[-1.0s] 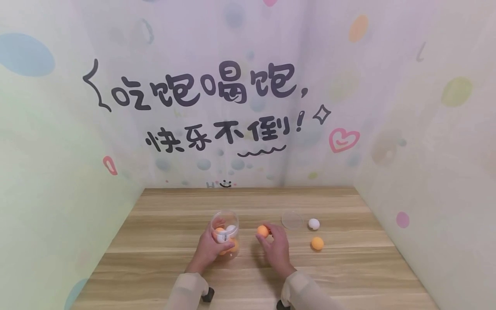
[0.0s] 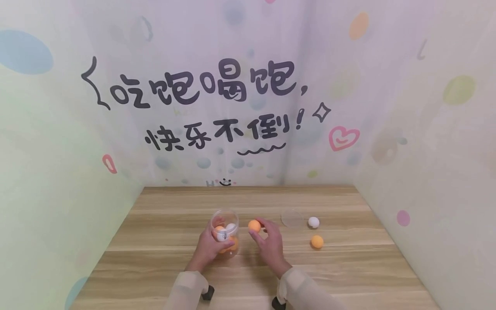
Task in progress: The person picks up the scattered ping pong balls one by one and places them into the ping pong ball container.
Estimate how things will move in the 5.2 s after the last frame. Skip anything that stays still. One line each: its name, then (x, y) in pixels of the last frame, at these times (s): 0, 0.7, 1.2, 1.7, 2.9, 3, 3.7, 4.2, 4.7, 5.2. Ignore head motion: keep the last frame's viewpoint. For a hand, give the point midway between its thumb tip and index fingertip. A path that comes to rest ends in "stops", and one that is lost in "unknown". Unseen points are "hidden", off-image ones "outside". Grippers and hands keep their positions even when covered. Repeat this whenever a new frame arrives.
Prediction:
orange ping pong ball: (254, 226) (247, 224) (244, 222) (239, 220) (233, 219) (228, 220) (224, 222) stops
right hand: (251, 225) (245, 223) (243, 221) (239, 219) (232, 218) (232, 219) (234, 222) (236, 223) (238, 227) (241, 228)

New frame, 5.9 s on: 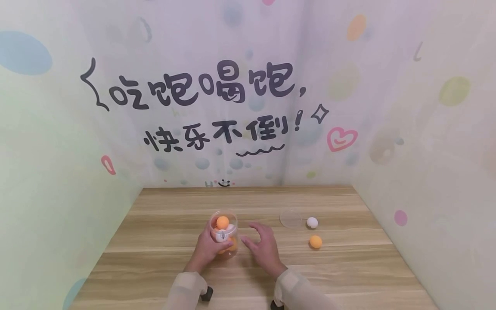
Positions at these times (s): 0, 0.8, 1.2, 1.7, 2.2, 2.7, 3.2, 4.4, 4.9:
right hand: (245, 231) (251, 233) (252, 233) (255, 234) (258, 235) (261, 233) (268, 231) (289, 229) (290, 231)

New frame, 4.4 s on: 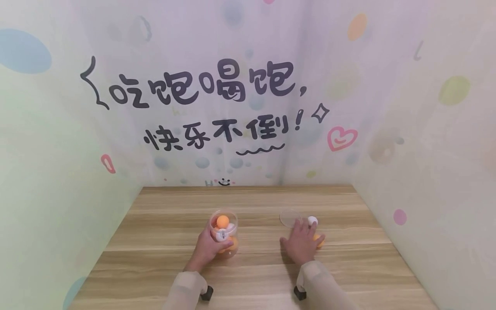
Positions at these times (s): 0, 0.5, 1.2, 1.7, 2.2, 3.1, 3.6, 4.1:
yellow-orange ping pong ball: (317, 241) (315, 240) (292, 233) (287, 234) (282, 235) (273, 236) (271, 236) (266, 234)
right hand: (289, 228) (290, 230) (285, 233) (283, 234) (279, 234) (269, 236) (266, 235) (261, 234)

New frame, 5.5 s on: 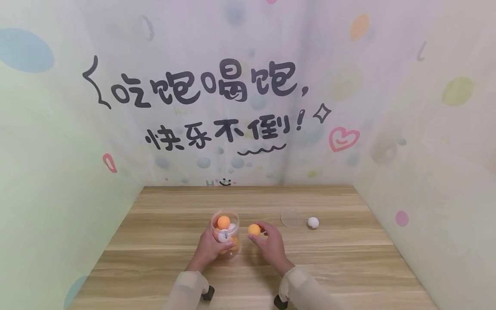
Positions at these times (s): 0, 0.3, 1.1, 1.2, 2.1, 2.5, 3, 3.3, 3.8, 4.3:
yellow-orange ping pong ball: (254, 230) (252, 229) (245, 227) (245, 227) (242, 222) (238, 218) (232, 218) (232, 218) (232, 219) (233, 224)
right hand: (250, 229) (248, 228) (241, 226) (241, 225) (238, 219) (234, 216) (228, 215) (229, 215) (230, 216) (233, 217)

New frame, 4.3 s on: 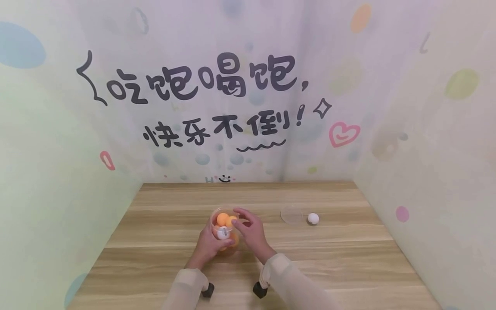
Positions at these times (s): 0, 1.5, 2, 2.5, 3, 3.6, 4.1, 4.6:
right hand: (232, 214) (237, 224) (242, 226) (244, 232) (247, 232) (253, 230) (257, 230) (260, 232)

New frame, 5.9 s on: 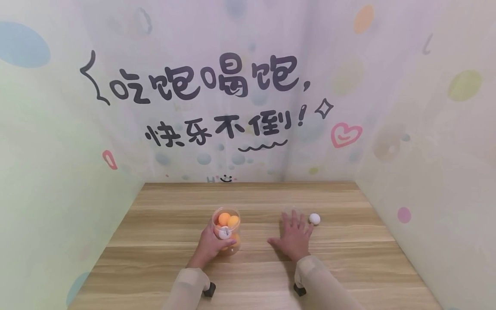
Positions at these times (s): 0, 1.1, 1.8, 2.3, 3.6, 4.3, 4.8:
white ping pong ball: (315, 219) (315, 219) (315, 219) (314, 219) (296, 227) (294, 228) (290, 228)
right hand: (275, 225) (289, 221) (294, 222) (293, 222) (292, 227) (290, 228) (285, 228)

